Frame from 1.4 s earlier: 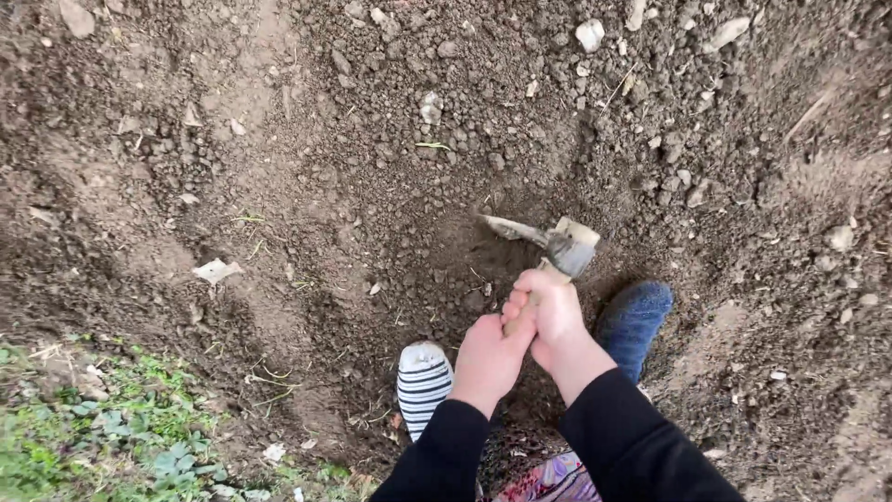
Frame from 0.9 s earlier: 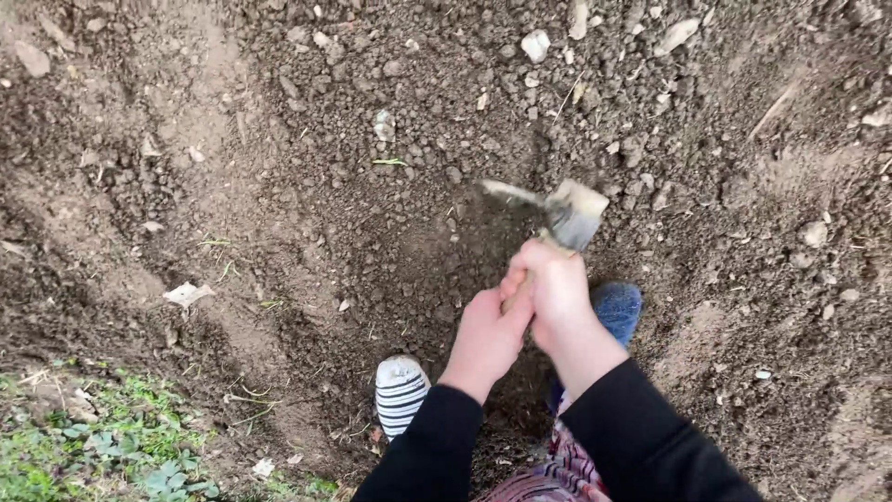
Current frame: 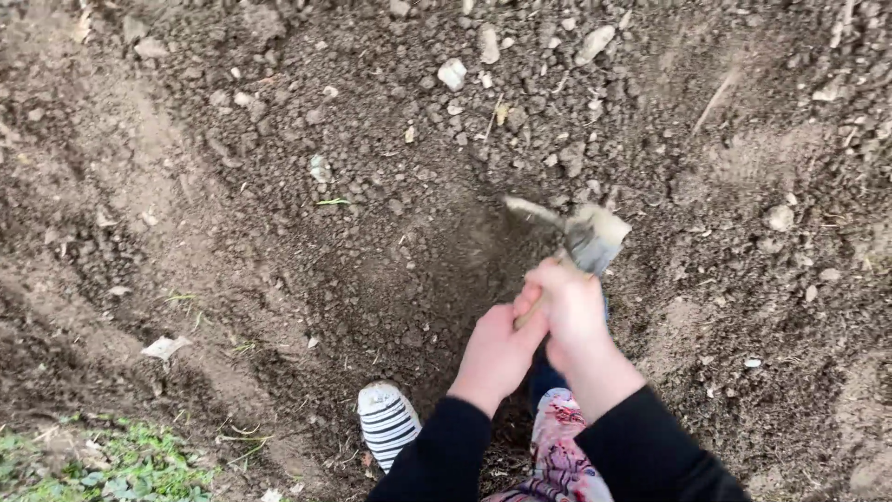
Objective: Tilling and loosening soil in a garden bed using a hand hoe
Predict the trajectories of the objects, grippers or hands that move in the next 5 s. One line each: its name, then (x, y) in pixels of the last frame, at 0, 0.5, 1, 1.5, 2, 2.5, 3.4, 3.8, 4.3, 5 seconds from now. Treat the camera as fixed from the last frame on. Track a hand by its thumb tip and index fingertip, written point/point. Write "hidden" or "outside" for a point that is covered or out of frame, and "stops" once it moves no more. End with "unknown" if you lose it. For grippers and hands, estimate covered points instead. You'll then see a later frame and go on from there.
hand hoe with wooden handle: (578, 251) (544, 288) (683, 222) (572, 278) (651, 152) (545, 206) (415, 214) (388, 184) (457, 267) (503, 181)
left hand: (549, 312)/(543, 334) (521, 344)/(517, 380) (648, 275)/(621, 311) (553, 329)/(549, 371) (626, 201)/(596, 253) (525, 262)/(533, 310) (407, 276)/(437, 311) (382, 232)/(411, 286) (442, 324)/(447, 372) (488, 236)/(489, 294)
right hand: (528, 277)/(538, 287) (504, 311)/(515, 317) (710, 230)/(655, 221) (588, 293)/(545, 294) (686, 161)/(613, 174) (565, 211)/(518, 229) (422, 222)/(392, 246) (404, 185)/(378, 217) (471, 271)/(436, 299) (511, 172)/(478, 211)

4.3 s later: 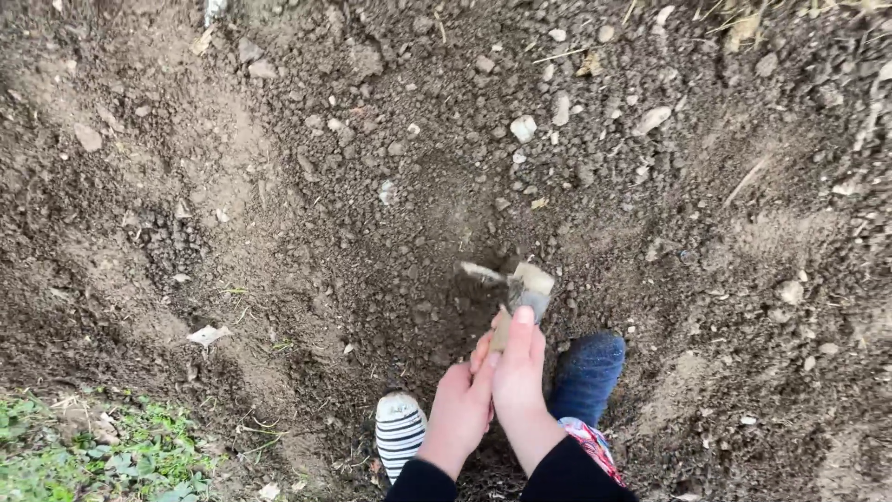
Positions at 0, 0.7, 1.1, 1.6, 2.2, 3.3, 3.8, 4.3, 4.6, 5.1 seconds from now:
hand hoe with wooden handle: (514, 303) (571, 235) (651, 97) (540, 183) (494, 109) (462, 219) outside (602, 147) outside (659, 155)
left hand: (495, 353)/(495, 396) (554, 283)/(543, 332) (634, 153)/(602, 212) (523, 245)/(530, 291) (485, 165)/(510, 225) (459, 270)/(481, 320) (589, 60)/(581, 131) (579, 205)/(573, 246) (689, 42)/(648, 123) (636, 205)/(617, 256)
right hand: (528, 309)/(490, 328) (581, 230)/(544, 258) (668, 96)/(613, 133) (545, 183)/(520, 236) (496, 104)/(478, 161) (467, 232)/(447, 265) outside/(574, 40) (620, 142)/(567, 181) outside/(659, 36) (679, 158)/(617, 189)

